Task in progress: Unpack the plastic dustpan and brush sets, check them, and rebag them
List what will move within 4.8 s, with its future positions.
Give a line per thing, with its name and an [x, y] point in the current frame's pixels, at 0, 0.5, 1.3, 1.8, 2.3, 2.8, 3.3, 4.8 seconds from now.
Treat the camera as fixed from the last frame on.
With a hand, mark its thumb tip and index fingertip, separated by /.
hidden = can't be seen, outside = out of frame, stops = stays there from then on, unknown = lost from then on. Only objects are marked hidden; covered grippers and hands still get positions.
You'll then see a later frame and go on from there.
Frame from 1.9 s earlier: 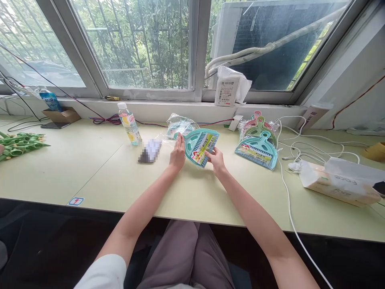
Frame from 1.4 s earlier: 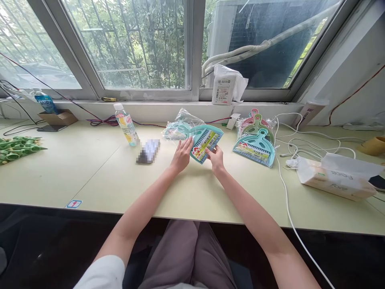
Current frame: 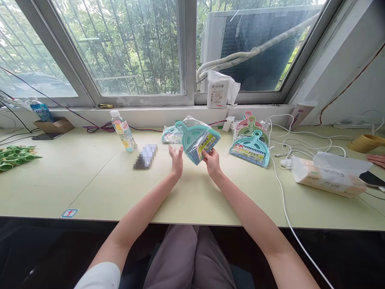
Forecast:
teal dustpan and brush set: [199, 140] [193, 149] [196, 148] [196, 148] [197, 147] [201, 142] [203, 140] [196, 140]
clear plastic bag: [194, 133] [183, 142] [186, 142] [186, 144] [189, 141] [194, 136] [199, 134] [196, 139]
left hand: [185, 146]/[179, 139] [190, 152]/[187, 139] [187, 158]/[197, 148] [192, 159]/[197, 148] [193, 158]/[197, 146] [187, 146]/[177, 140] [191, 148]/[197, 148] [191, 151]/[189, 148]
right hand: [202, 149]/[204, 147] [194, 155]/[195, 151] [198, 153]/[199, 151] [197, 153]/[199, 150] [198, 152]/[200, 151] [204, 149]/[205, 147] [205, 148]/[207, 146] [197, 153]/[200, 149]

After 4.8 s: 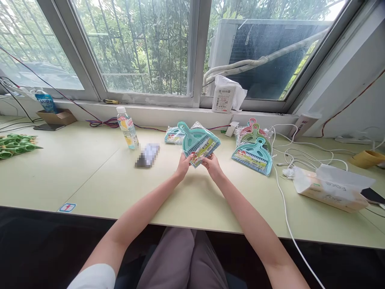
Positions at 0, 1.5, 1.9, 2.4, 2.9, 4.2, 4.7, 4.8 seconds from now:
teal dustpan and brush set: [200, 143] [192, 143] [195, 148] [200, 151] [202, 152] [173, 134] stops
clear plastic bag: [200, 141] [193, 144] [195, 148] [201, 151] [202, 152] [169, 133] stops
left hand: [194, 153]/[192, 150] [184, 151]/[183, 144] [183, 153]/[186, 150] [191, 161]/[193, 157] [190, 153]/[193, 153] [168, 149]/[172, 145] [183, 157]/[188, 156] [183, 156]/[187, 153]
right hand: [200, 156]/[203, 151] [218, 154]/[217, 145] [213, 152]/[210, 152] [216, 151]/[216, 152] [214, 155]/[214, 149] [181, 140]/[186, 135] [186, 141]/[192, 137] [185, 140]/[191, 136]

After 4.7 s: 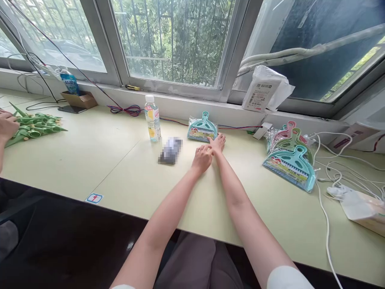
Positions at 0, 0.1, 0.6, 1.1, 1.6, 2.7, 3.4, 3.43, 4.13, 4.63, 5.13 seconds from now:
teal dustpan: [292, 167] [292, 167] [292, 167] [289, 164] [228, 150] [224, 155] [224, 146] [225, 147] [231, 154] [226, 167] [243, 150]
small teal brush: [293, 164] [293, 164] [293, 164] [290, 161] [227, 147] [223, 151] [223, 144] [224, 145] [230, 152] [224, 165] [241, 148]
colorful paper label: [288, 173] [288, 173] [288, 173] [285, 169] [230, 159] [223, 163] [229, 155] [232, 156] [241, 164] [240, 173] [251, 160]
clear plastic bag: [291, 169] [291, 169] [291, 169] [288, 164] [228, 150] [224, 155] [225, 146] [227, 145] [227, 141] [216, 155] [189, 136]
left hand: [209, 156]/[214, 156] [208, 155]/[212, 152] [206, 155]/[205, 150] [208, 155]/[209, 151] [224, 152]/[221, 148] [220, 155]/[217, 150] [212, 145]/[214, 145] [212, 145]/[215, 146] [203, 138]/[211, 140] [217, 147]/[215, 148] [191, 134]/[180, 125]
right hand: [209, 138]/[217, 134] [209, 138]/[216, 133] [268, 160]/[268, 154] [307, 179]/[315, 174] [248, 155]/[250, 146] [226, 171]/[223, 169] [236, 159]/[231, 158] [237, 159]/[232, 158] [242, 160]/[244, 153] [243, 169]/[240, 159] [253, 157]/[256, 153]

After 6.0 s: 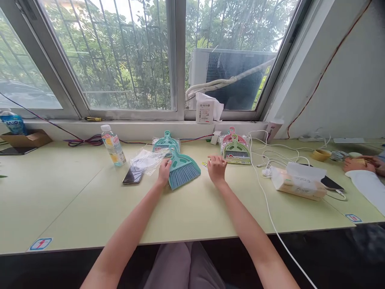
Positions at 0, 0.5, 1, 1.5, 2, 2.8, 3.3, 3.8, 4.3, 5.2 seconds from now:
teal dustpan: [182, 169] [195, 182] [182, 177] [179, 179] [204, 186] [198, 184] [199, 185] [196, 181] [186, 167] [183, 166]
small teal brush: [181, 169] [193, 178] [203, 179] [212, 179] [202, 184] [199, 185] [199, 186] [195, 180] [186, 167] [182, 166]
colorful paper label: [208, 163] [211, 174] [211, 174] [211, 174] [211, 174] [211, 174] [211, 174] [211, 174] [211, 174] [204, 183]
left hand: [171, 160]/[174, 160] [188, 169]/[190, 171] [173, 168]/[175, 169] [172, 167]/[172, 168] [187, 174]/[185, 180] [183, 177]/[187, 178] [183, 178]/[186, 179] [183, 168]/[184, 160] [179, 167]/[179, 162] [180, 169]/[178, 161]
right hand: [208, 162]/[209, 156] [197, 168]/[197, 174] unknown

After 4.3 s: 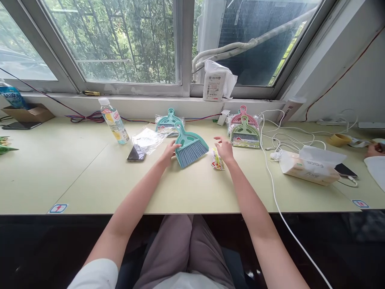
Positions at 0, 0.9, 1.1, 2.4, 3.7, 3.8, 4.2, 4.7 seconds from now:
teal dustpan: [190, 147] [186, 146] [186, 146] [189, 144] [200, 143] [196, 146] [193, 150] [196, 146]
small teal brush: [189, 147] [186, 146] [186, 146] [187, 142] [198, 141] [194, 143] [191, 149] [194, 144]
colorful paper label: [217, 160] [208, 163] [207, 163] [190, 150] [204, 147] [201, 149] [199, 154] [200, 150]
clear plastic bag: [149, 140] [149, 140] [149, 140] [149, 140] [163, 146] [161, 142] [157, 142] [166, 132]
left hand: [182, 147]/[183, 142] [183, 148]/[181, 141] [182, 148]/[181, 141] [186, 149]/[183, 143] [165, 146]/[171, 147] [168, 145]/[170, 144] [163, 147]/[167, 147] [166, 140]/[172, 139]
right hand: [214, 143]/[212, 139] [216, 157]/[217, 154] [216, 157]/[215, 154] [201, 146]/[206, 142] [205, 147]/[207, 144] [203, 148]/[204, 145] [200, 152]/[200, 148] [200, 147]/[202, 144]

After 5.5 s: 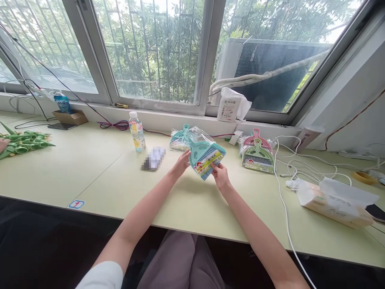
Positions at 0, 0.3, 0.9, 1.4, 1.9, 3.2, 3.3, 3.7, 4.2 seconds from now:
teal dustpan: [206, 157] [208, 157] [211, 153] [212, 152] [212, 153] [208, 151] [208, 152] [209, 152] [199, 152]
colorful paper label: [208, 164] [208, 163] [211, 159] [214, 159] [215, 160] [211, 160] [211, 160] [211, 159] [201, 156]
clear plastic bag: [197, 144] [204, 145] [208, 143] [211, 147] [212, 149] [208, 152] [209, 153] [209, 154] [200, 153]
left hand: [188, 151]/[190, 149] [198, 158]/[200, 156] [200, 156]/[205, 156] [208, 165]/[211, 160] [211, 167]/[209, 161] [206, 162]/[202, 157] [207, 162]/[202, 157] [206, 164]/[200, 156] [192, 157]/[193, 153]
right hand: [211, 163]/[212, 161] [211, 162]/[212, 161] [214, 160]/[216, 158] [215, 161]/[217, 159] [217, 161]/[218, 158] [212, 163]/[213, 159] [211, 163]/[213, 159] [211, 163]/[213, 161] [219, 164]/[216, 154]

